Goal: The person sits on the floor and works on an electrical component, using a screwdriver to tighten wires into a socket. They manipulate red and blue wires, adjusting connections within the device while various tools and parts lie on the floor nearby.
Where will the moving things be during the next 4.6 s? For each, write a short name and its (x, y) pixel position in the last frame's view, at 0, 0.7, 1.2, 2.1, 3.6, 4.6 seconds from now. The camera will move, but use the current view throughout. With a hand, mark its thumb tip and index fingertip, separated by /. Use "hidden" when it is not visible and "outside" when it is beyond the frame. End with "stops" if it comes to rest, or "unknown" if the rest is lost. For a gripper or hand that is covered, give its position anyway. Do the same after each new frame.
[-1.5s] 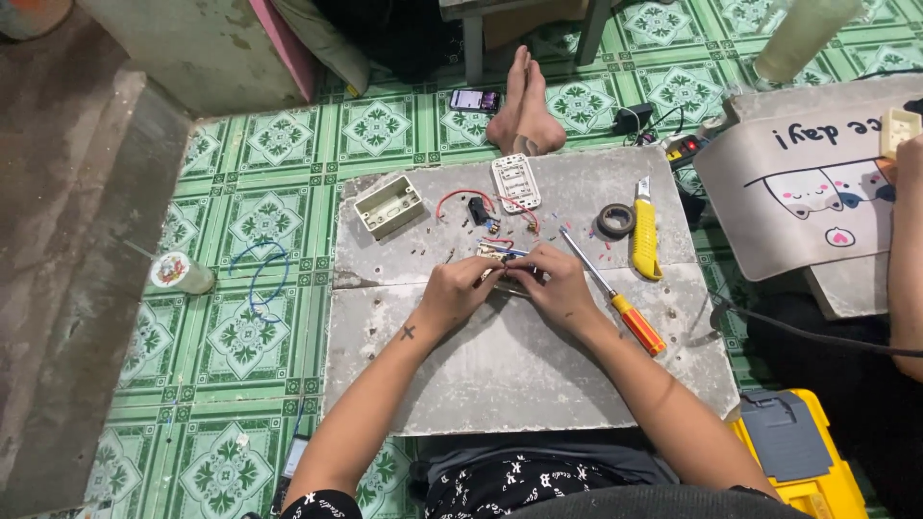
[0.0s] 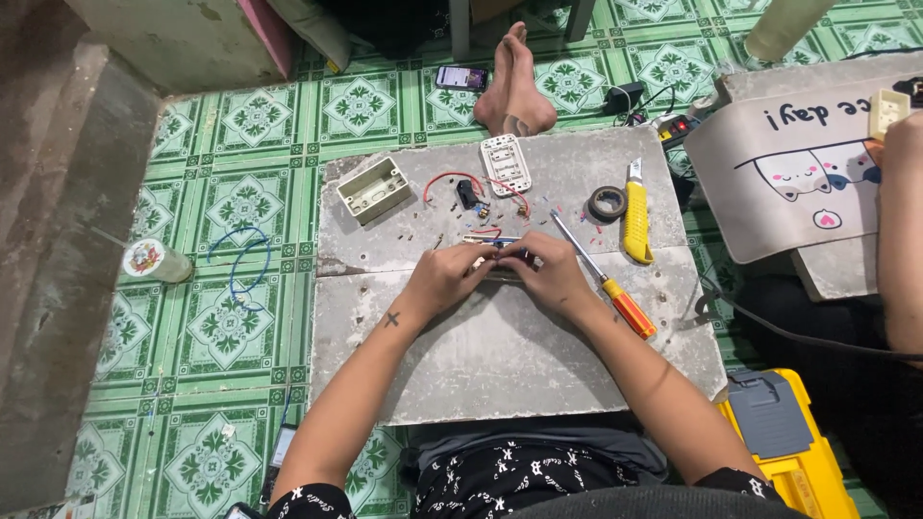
left hand: (492, 262)/(496, 251) (490, 260)/(497, 258) (494, 262)/(500, 252) (489, 265)/(495, 274) (490, 271)/(468, 209) (501, 278)/(487, 212)

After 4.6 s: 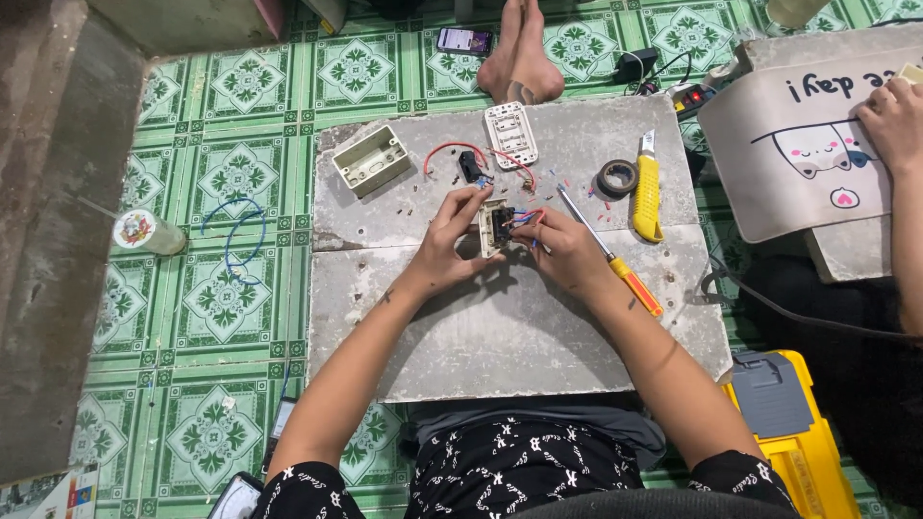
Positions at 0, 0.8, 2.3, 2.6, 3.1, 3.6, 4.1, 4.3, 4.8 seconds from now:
white electrical socket with red and blue wires: (495, 229) (492, 232) (502, 252) (504, 257) (500, 250) (450, 208) (456, 209) (463, 213) (470, 221)
screwdriver with orange and yellow handle: (611, 258) (611, 258) (611, 258) (611, 258) (611, 258) (611, 258) (608, 260) (612, 259) (553, 289)
left hand: (504, 256)/(491, 186) (506, 262)/(485, 210) (510, 273)/(512, 228) (515, 281)/(517, 228) (509, 264)/(511, 223) (437, 194)/(450, 161) (461, 219)/(451, 167) (475, 234)/(465, 173) (480, 235)/(473, 184)
right hand: (516, 237)/(513, 235) (511, 236)/(517, 232) (520, 230)/(519, 222) (523, 232)/(530, 217) (530, 217)/(529, 208) (577, 211)/(583, 208) (616, 288)/(621, 261) (621, 284)/(628, 263) (559, 316)/(563, 292)

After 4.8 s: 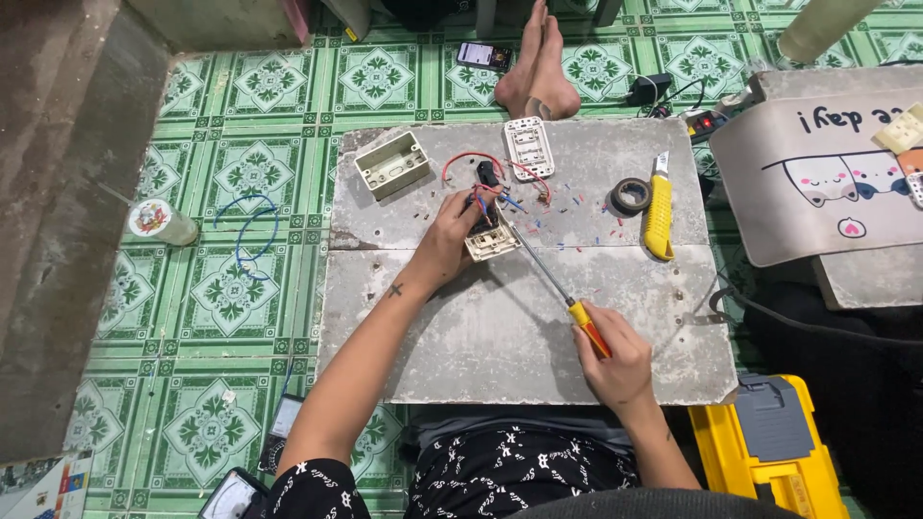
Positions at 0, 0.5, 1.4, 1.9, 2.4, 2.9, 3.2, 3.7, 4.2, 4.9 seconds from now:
white electrical socket with red and blue wires: (487, 229) (493, 240) (492, 244) stops
left hand: (496, 243)/(493, 193) (499, 241)/(505, 205) (502, 237)/(510, 209) (498, 233)/(513, 206) (502, 236)/(513, 208) stops
right hand: (571, 327)/(577, 303) (571, 328)/(576, 302) (575, 331)/(584, 313) (571, 326)/(588, 311) (572, 326)/(590, 313) (570, 323)/(585, 314) (569, 324)/(587, 311) (571, 324)/(591, 314) (572, 325)/(592, 318) (570, 324)/(581, 315)

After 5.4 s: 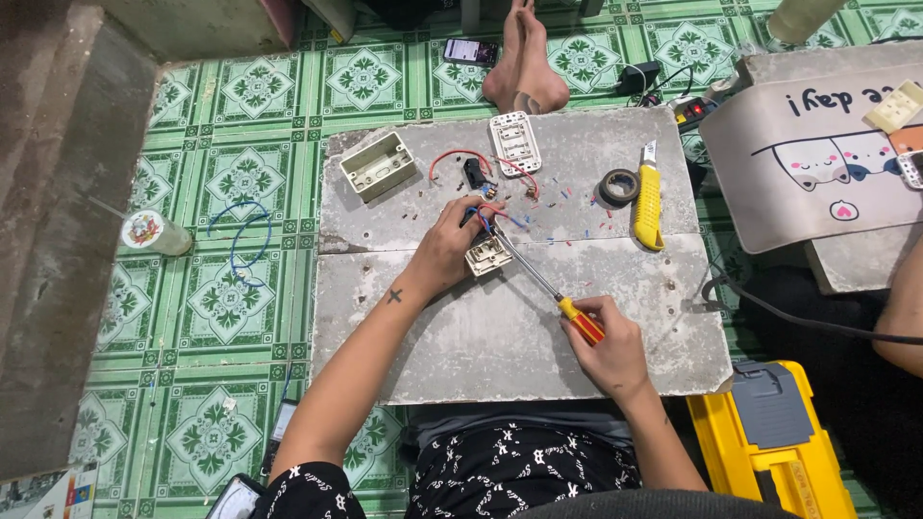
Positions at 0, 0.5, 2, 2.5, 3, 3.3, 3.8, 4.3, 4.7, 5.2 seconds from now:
white electrical socket with red and blue wires: (485, 247) (485, 247) (487, 250) (487, 250) (479, 234) (482, 237) (504, 255) (510, 256) (515, 253) (503, 254)
screwdriver with orange and yellow handle: (558, 297) (558, 298) (559, 300) (561, 299) (577, 285) (593, 259) (590, 238) stops
left hand: (489, 246)/(492, 208) (493, 250)/(491, 211) (492, 240)/(488, 222) (493, 240)/(488, 219) (491, 241)/(481, 199) (495, 246)/(486, 201) (501, 280)/(514, 216) (495, 282)/(515, 228) (501, 261)/(516, 232) (497, 249)/(496, 245)
right hand: (563, 322)/(576, 308) (562, 322)/(575, 308) (559, 325)/(566, 306) (561, 322)/(569, 299) (579, 311)/(588, 284) (604, 298)/(596, 264) (586, 271)/(582, 241) (575, 231)/(571, 223) (538, 212)/(533, 202) (520, 229)/(514, 227)

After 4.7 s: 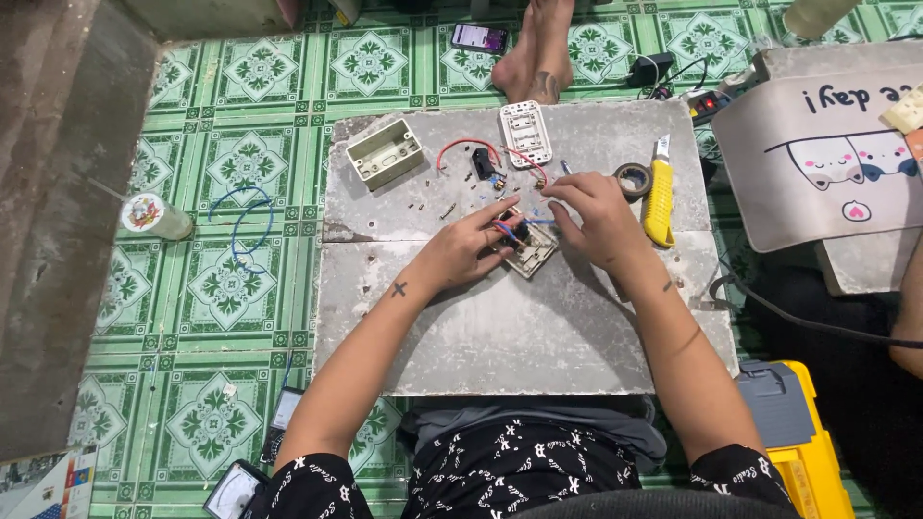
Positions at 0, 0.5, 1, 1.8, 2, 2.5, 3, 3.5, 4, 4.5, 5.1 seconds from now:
white electrical socket with red and blue wires: (525, 245) (513, 246) (508, 253) (513, 247) stops
left hand: (511, 253)/(527, 224) (507, 240)/(506, 237) (507, 238)/(511, 231) (498, 226)/(506, 230) (501, 228)/(509, 232) (505, 227)/(507, 225) (501, 225)/(506, 220) (500, 227)/(501, 226) (499, 222)/(501, 220) (501, 230)/(498, 226) (504, 278)/(515, 204)
right hand: (549, 205)/(545, 194) (531, 221)/(525, 219) (515, 235)/(508, 218) (518, 232)/(511, 209) (513, 230)/(511, 224) (518, 230)/(517, 224) (519, 227)/(517, 221) (518, 228)/(515, 224) (521, 223)/(519, 220) (516, 226)/(514, 223) (526, 219)/(521, 211)

